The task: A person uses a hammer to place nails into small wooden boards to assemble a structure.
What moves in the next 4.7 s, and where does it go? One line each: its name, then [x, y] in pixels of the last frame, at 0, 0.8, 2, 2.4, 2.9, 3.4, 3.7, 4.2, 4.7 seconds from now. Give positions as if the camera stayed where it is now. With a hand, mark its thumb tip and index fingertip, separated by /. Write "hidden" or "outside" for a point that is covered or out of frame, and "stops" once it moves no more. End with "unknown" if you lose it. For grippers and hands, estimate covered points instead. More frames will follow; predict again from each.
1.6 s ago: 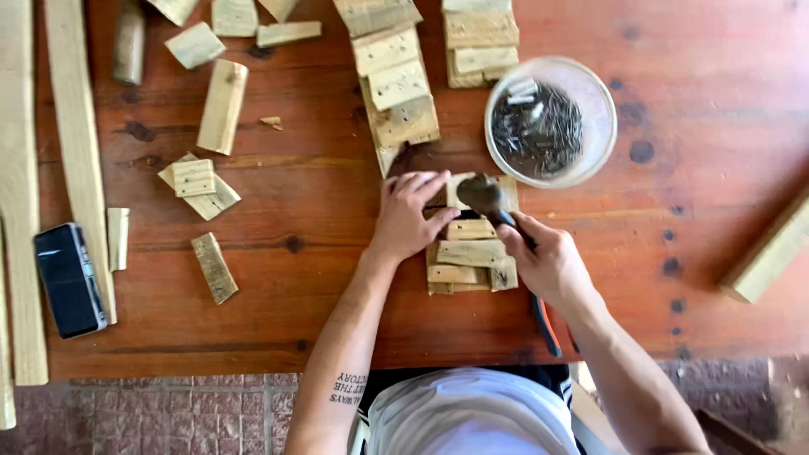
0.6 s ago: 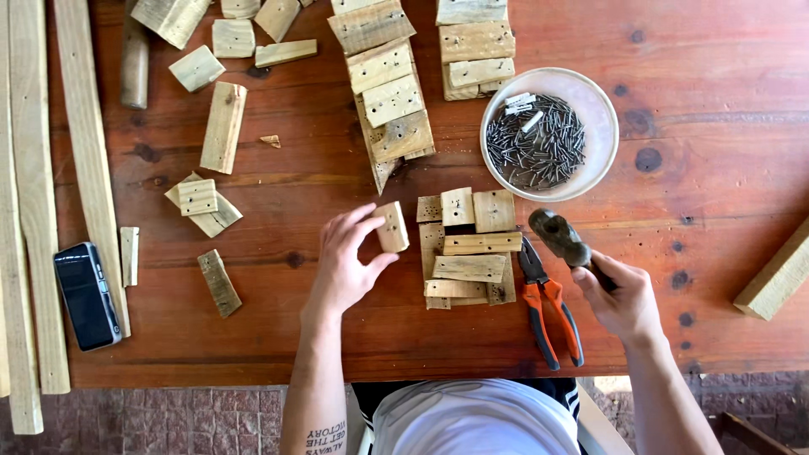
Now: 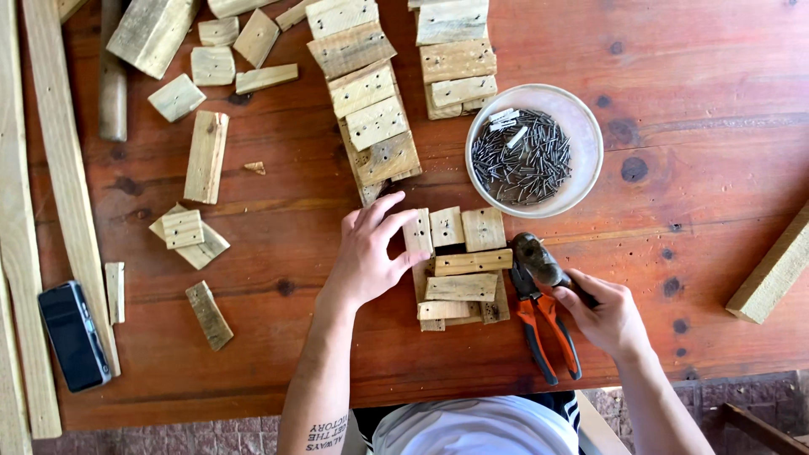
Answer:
ball-peen hammer: [554, 274] [546, 277] [548, 275] [546, 271] [552, 265] [550, 265] [548, 265] [550, 267] [525, 248]
small metal nail: hidden hidden hidden [440, 182] hidden hidden hidden hidden [420, 220]
left hand: [429, 254]/[417, 217] [480, 151]/[479, 160] [487, 157]/[489, 157] [438, 188]/[440, 188] [409, 232]/[423, 223] [410, 239]/[417, 218] [412, 240]/[418, 220] [411, 226]/[418, 208] [420, 226]/[408, 217]
right hand: [558, 293]/[560, 275] [557, 295]/[559, 271] [558, 289]/[562, 272] [558, 290]/[561, 271] [557, 288]/[562, 267] [555, 288]/[559, 268] [553, 288]/[557, 269] [551, 289]/[556, 269] [530, 271]/[523, 271]

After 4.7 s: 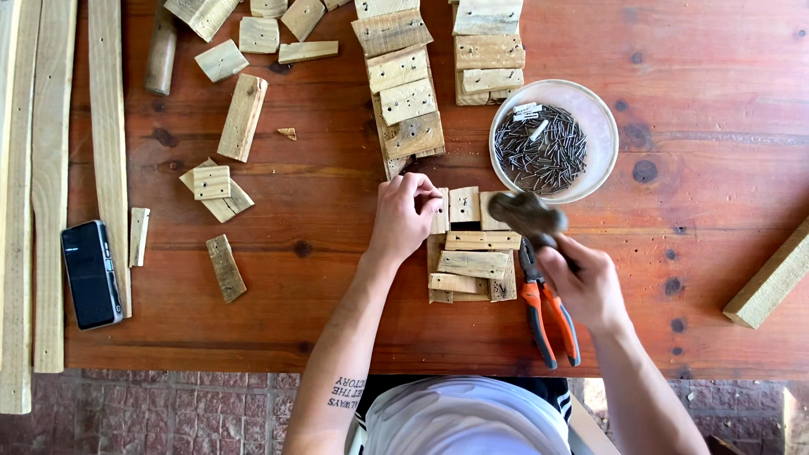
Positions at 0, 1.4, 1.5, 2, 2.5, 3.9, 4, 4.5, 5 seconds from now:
ball-peen hammer: [538, 233] [484, 211] [486, 213] [475, 215] [469, 210] [575, 259] [574, 259] [575, 252] [574, 250]
left hand: [440, 203]/[431, 192] [428, 205]/[417, 193] [424, 218]/[416, 203] [434, 235]/[431, 222] [434, 233]/[429, 229] [472, 236]/[467, 231] [466, 233]/[461, 231] [497, 314]/[503, 252] [508, 288]/[503, 244]
right hand: [542, 254]/[535, 254] [493, 227]/[490, 216] [496, 227]/[491, 216] [483, 230]/[483, 219] [482, 227]/[483, 224] [574, 277]/[583, 265] [572, 276]/[581, 263] [569, 270]/[585, 252] [573, 267]/[586, 246]

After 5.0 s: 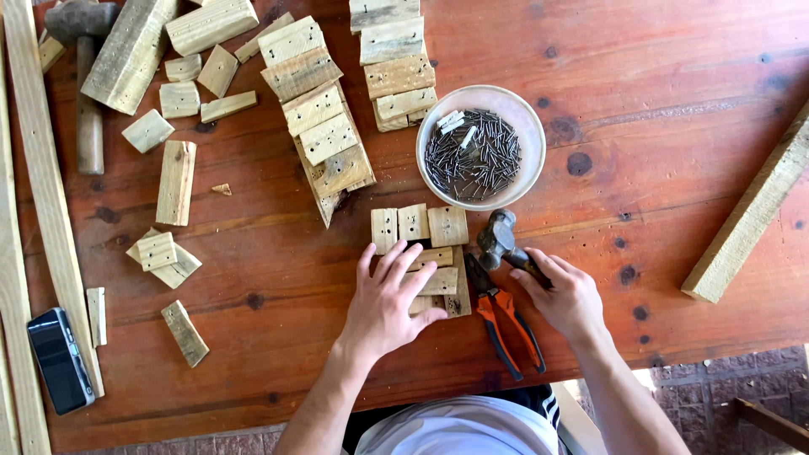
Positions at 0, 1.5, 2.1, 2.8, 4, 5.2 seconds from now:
ball-peen hammer: [513, 254] [510, 257] [508, 251] [509, 250] [498, 263] [489, 263]
left hand: [447, 307]/[435, 263] [416, 161]/[416, 156] [430, 251]/[436, 245] [433, 252]/[438, 248] [440, 252]/[441, 243] [429, 256]/[430, 246]
right hand: [515, 272]/[524, 248] [513, 272]/[523, 250] [510, 270]/[520, 247] [510, 268]/[521, 246] [507, 284]/[500, 268] [498, 282]/[492, 267]

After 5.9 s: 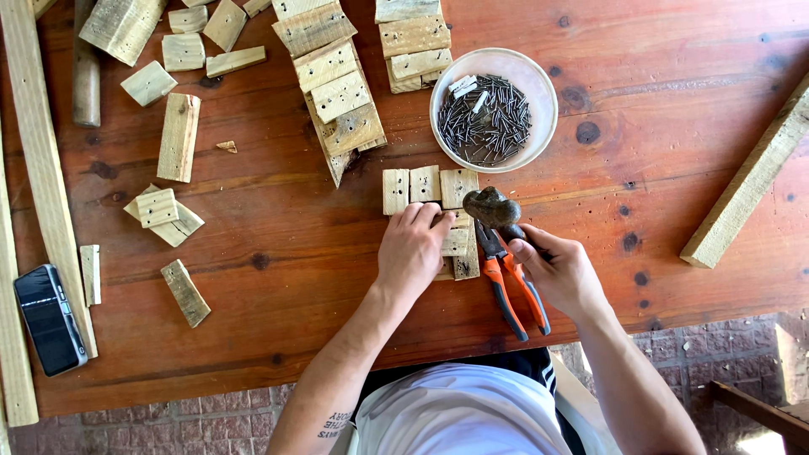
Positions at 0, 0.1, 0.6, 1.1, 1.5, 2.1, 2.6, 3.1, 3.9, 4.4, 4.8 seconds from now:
ball-peen hammer: [508, 227] [508, 228] [504, 217] [500, 230] [494, 224] [541, 210] [547, 208] [556, 215] stops
orange-handled pliers: [504, 269] [504, 269] [504, 269] [504, 269] [504, 269] [504, 269] [504, 269] [504, 269] [499, 253] [507, 256] [507, 256]
small pale wooden block with holes: [396, 191] [396, 191] [396, 191] [396, 191] [396, 191] [396, 191] [396, 191] [396, 191] [396, 191] [353, 199] [363, 198]
assembly of small wooden boards: [447, 225] [447, 225] [447, 225] [447, 225] [447, 225] [447, 225] [447, 225] [447, 225] [443, 223] [404, 212] [411, 220]
left hand: [430, 236]/[449, 223] [429, 236]/[448, 222] [432, 235]/[442, 229] [451, 245]/[442, 227] [449, 245]/[442, 225] [449, 242]/[444, 224] [449, 238]/[451, 222] [450, 240]/[471, 218] [478, 254]/[469, 214] [455, 228]/[436, 192] [456, 226]/[446, 195]
right hand: [516, 244]/[511, 229] [516, 244]/[511, 229] [515, 234]/[506, 217] [515, 238]/[509, 231] [514, 234]/[503, 222] [544, 227]/[525, 221] [552, 222]/[547, 207] [563, 228]/[569, 207] [492, 255]/[487, 240] [487, 206]/[487, 189] [479, 173]/[477, 159]

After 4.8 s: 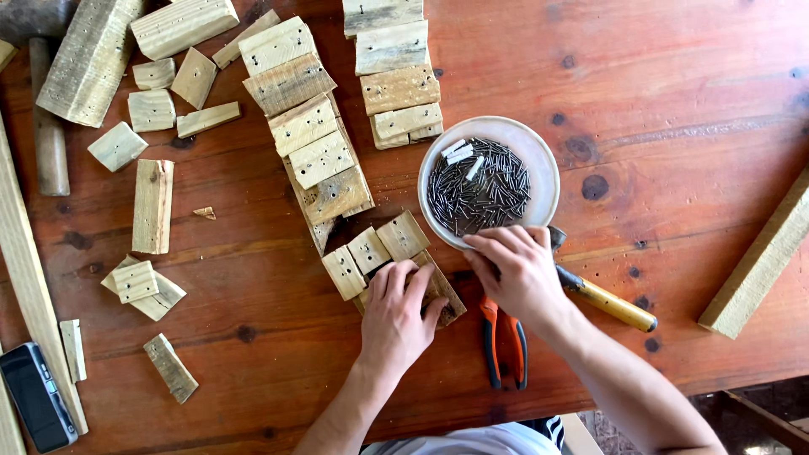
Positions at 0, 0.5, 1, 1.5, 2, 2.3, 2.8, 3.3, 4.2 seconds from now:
small pale wooden block with holes: [344, 272] [344, 272] [344, 272] [344, 272] [344, 272] [347, 266] [344, 249] stops
left hand: [444, 300]/[432, 268] [445, 297]/[429, 269] [445, 296]/[429, 268] [445, 297]/[429, 268] [372, 313]/[362, 295] [367, 333]/[349, 298] [362, 308]/[351, 284] [374, 280]/[370, 274] [376, 276]/[374, 269]
right hand: [466, 250]/[464, 235] [445, 195]/[441, 184] [477, 181]/[464, 176] [445, 186]/[452, 186] [460, 200]/[460, 198] [446, 275]/[438, 275] [373, 276]/[378, 273] [375, 281]/[372, 276] [570, 293]/[576, 281]

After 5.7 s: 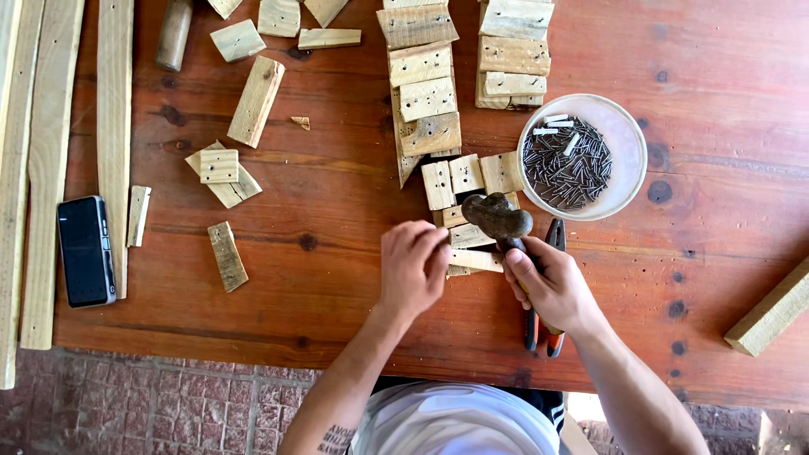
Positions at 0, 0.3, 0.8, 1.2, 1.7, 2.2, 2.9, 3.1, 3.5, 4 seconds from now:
ball-peen hammer: [509, 240] [512, 242] [533, 252] [501, 237] [503, 239] [506, 239] [507, 245] [493, 233] [496, 238] [508, 239]
short narrow wooden slat: [475, 259] [478, 264] [473, 265] [473, 265] [473, 265] [473, 265] [473, 265] [473, 265] [473, 265] [480, 292]
left hand: [449, 245]/[450, 233] [467, 277]/[458, 252] [470, 270]/[458, 233] [469, 264]/[457, 229] [448, 228]/[440, 206] [455, 221]/[456, 216] [456, 217]/[454, 213] [454, 218]/[453, 214] [448, 231]/[445, 217] [468, 301]/[455, 284]
right hand: [512, 251]/[505, 274] [516, 253]/[507, 275] [538, 275]/[520, 289] [502, 245]/[491, 273] [511, 250]/[497, 257] [510, 252]/[496, 255] [509, 253]/[497, 274] [501, 249]/[487, 268] [504, 250]/[486, 255] [516, 253]/[499, 252]

